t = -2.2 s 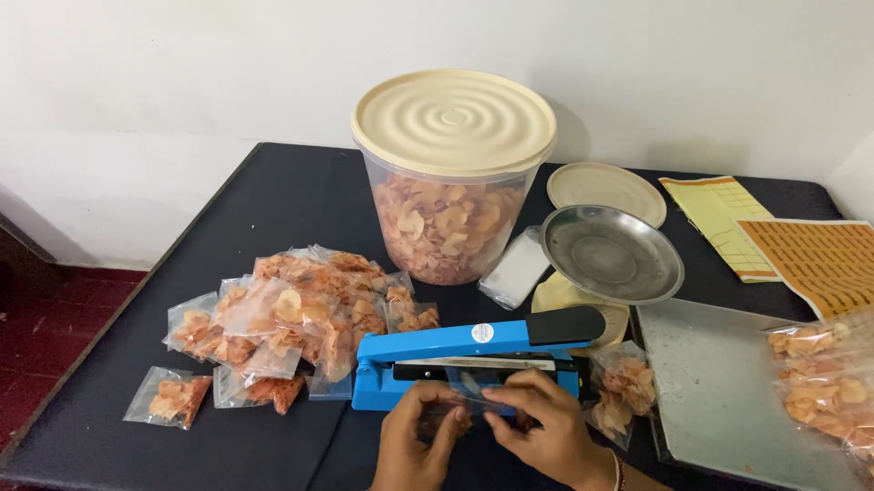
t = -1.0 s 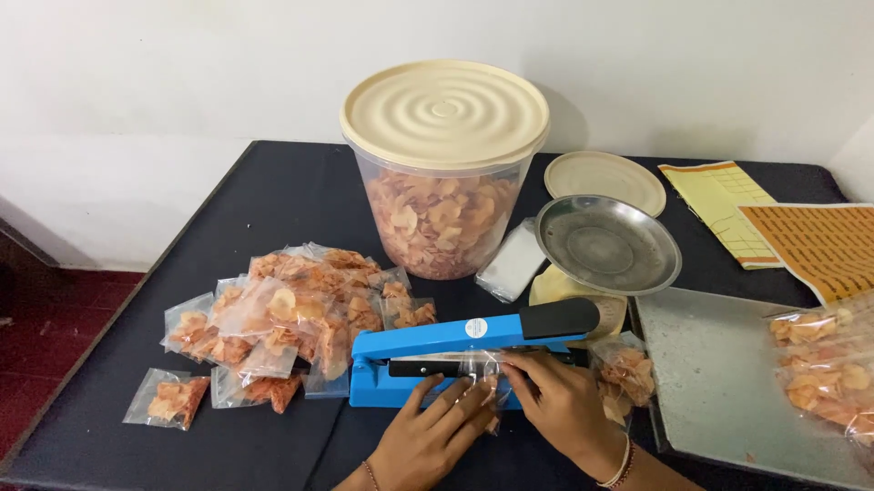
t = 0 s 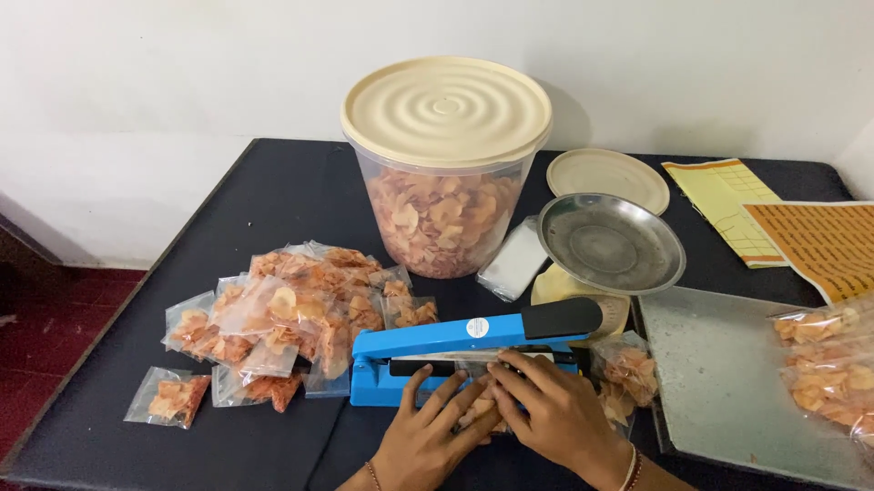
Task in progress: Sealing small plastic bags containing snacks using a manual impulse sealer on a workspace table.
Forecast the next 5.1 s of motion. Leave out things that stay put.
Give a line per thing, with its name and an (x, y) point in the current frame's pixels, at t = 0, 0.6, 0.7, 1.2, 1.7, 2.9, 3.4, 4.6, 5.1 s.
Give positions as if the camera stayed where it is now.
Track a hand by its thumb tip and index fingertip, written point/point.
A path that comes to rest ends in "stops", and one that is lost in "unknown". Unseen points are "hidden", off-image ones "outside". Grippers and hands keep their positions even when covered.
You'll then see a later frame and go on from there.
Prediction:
right hand: (495, 390)/(491, 366) (557, 388)/(557, 356) (565, 369)/(565, 330) (569, 348)/(557, 330) (560, 333)/(555, 333) (537, 339)/(532, 318) (543, 337)/(533, 323) (542, 341)/(533, 325) (556, 342)/(543, 321)

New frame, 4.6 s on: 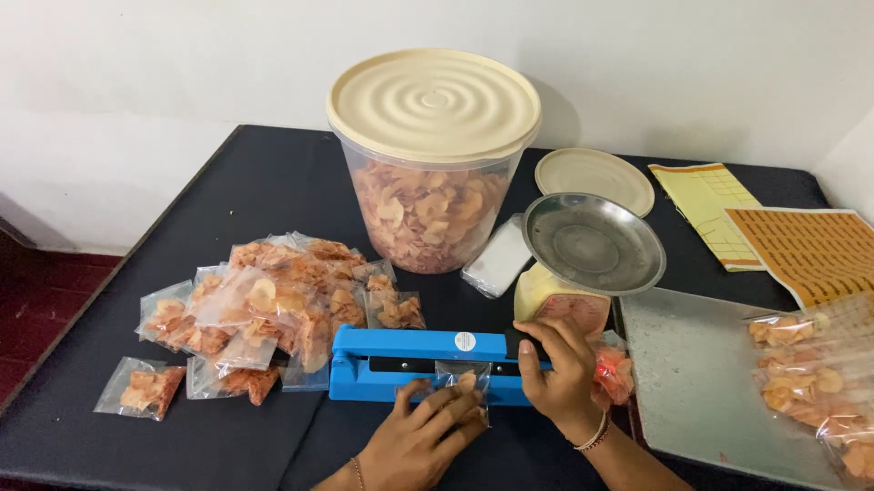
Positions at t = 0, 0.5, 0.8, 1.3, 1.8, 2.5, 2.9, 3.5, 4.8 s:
left hand: (472, 435)/(488, 419) (480, 435)/(486, 416) (480, 437)/(486, 414) (463, 423)/(470, 405) (465, 430)/(477, 417) (464, 427)/(479, 414) stops
right hand: (524, 339)/(516, 323) (537, 341)/(526, 319) (562, 354)/(582, 311) (559, 343)/(536, 338) (503, 364)/(500, 340) (494, 368)/(495, 356) (496, 363)/(501, 333) (496, 359)/(495, 350) (497, 358)/(494, 348)

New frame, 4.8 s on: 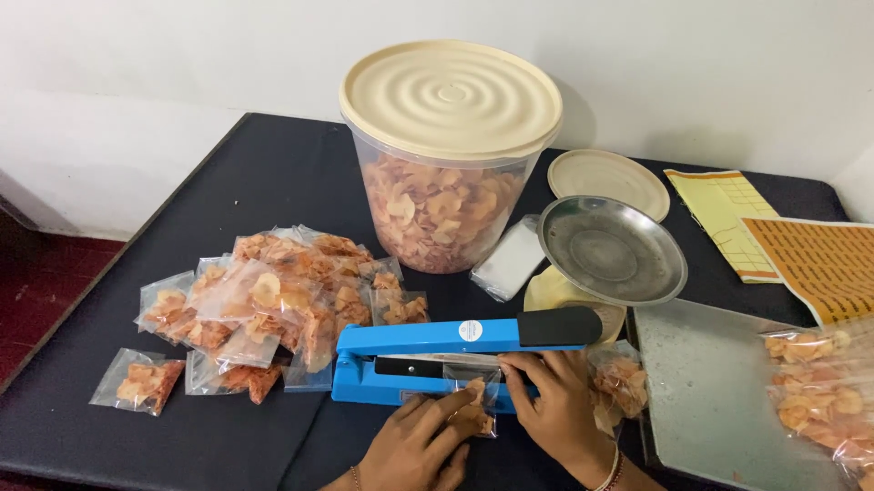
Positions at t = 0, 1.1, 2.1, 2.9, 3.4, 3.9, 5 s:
small clear bag of chips: (472, 402) (474, 405) (477, 400) (490, 412) (482, 418) (470, 437) (478, 418)
left hand: (467, 439)/(478, 423) (466, 444)/(478, 423) (470, 444)/(485, 423) (471, 459)/(489, 434) (470, 467)/(479, 421) (461, 437)/(448, 384) (454, 415)/(465, 412)
right hand: (505, 368)/(501, 357) (503, 370)/(501, 364) (507, 374)/(505, 373) (514, 392)/(508, 397) (519, 412)/(486, 401) (496, 454)/(475, 414) (507, 422)/(506, 413)

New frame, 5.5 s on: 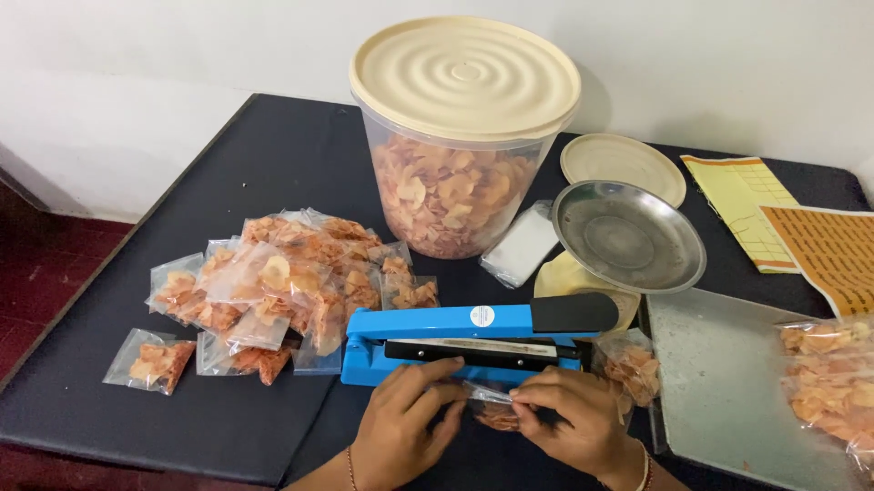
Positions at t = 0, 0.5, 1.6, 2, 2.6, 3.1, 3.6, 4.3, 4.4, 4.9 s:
right hand: (512, 402)/(514, 395) (496, 426)/(506, 411) (491, 420)/(499, 411) (490, 422)/(498, 412) (491, 421)/(497, 411) (490, 419)/(494, 408) (502, 401)/(503, 377) (514, 389)/(513, 363) (515, 389)/(515, 364) (509, 397)/(510, 369)

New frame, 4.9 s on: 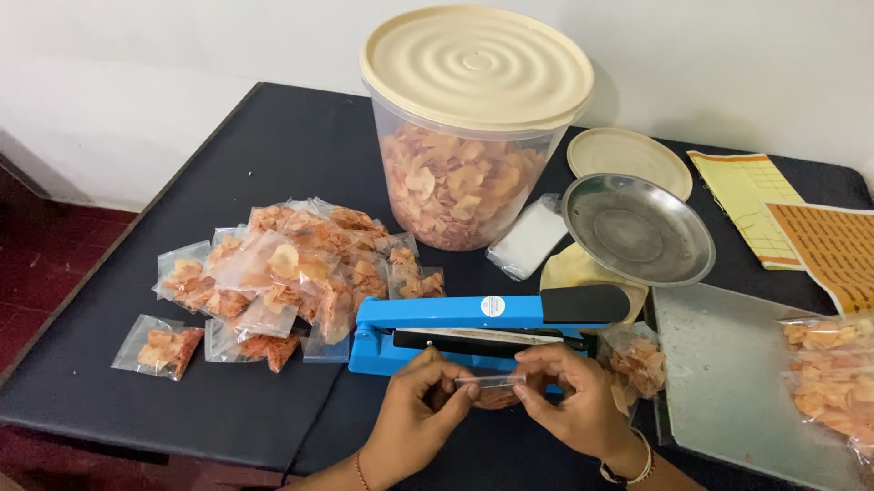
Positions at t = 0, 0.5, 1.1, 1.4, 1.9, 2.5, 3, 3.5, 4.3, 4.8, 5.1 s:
small clear bag of chips: (493, 391) (497, 398) (490, 396) (491, 396) (494, 402) (498, 403) (503, 401) (481, 401) (486, 425) (517, 453) (552, 418)
left hand: (476, 382)/(477, 387) (482, 395)/(483, 387) (472, 390)/(477, 396) (474, 388)/(479, 393) (481, 390)/(478, 397) (486, 396)/(475, 405) (491, 405)/(494, 398) (469, 377)/(468, 356) (480, 387)/(487, 377) (485, 399)/(497, 395) (487, 412)/(501, 383)
right hand: (515, 388)/(517, 360) (514, 392)/(514, 370) (516, 392)/(516, 363) (516, 391)/(514, 364) (507, 399)/(507, 370) (525, 382)/(519, 366) (508, 396)/(504, 373) (515, 409)/(502, 373) (513, 396)/(504, 384) (526, 418)/(536, 420) (559, 402)/(558, 402)

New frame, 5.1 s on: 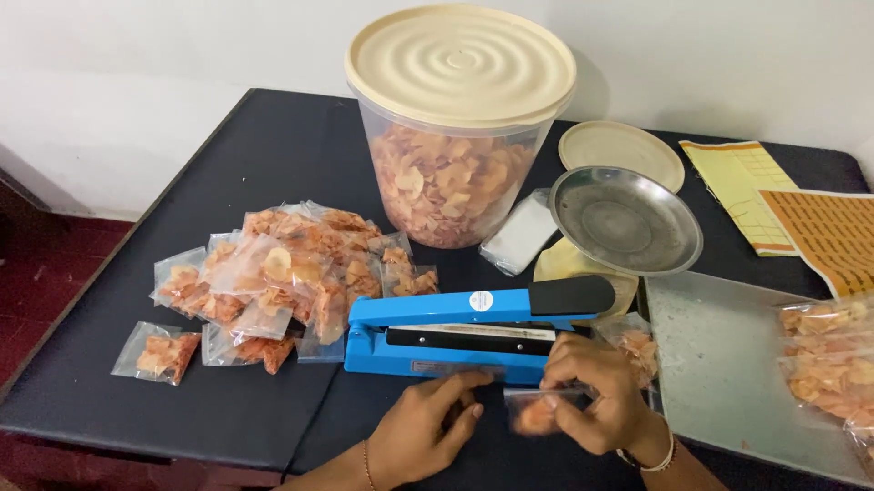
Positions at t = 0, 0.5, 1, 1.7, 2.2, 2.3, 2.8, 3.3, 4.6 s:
small clear bag of chips: (539, 411) (625, 350) stops
small clear bag of chips: hidden hidden (873, 384) (873, 384) outside outside outside outside (488, 417)
left hand: (478, 407)/(492, 378) (480, 413)/(491, 359) (475, 417)/(491, 383) (477, 412)/(500, 405) (492, 433)/(507, 409) (494, 434)/(507, 413) (493, 434)/(497, 409) (489, 430)/(496, 412) (472, 395)/(470, 408)
right hand: (545, 394)/(545, 394) (646, 320)/(632, 305) (632, 305)/(626, 291) (706, 284)/(703, 283) (840, 425)/(854, 412) (842, 427)/(860, 414) (830, 418)/(851, 410) outside (534, 452)/(503, 444)

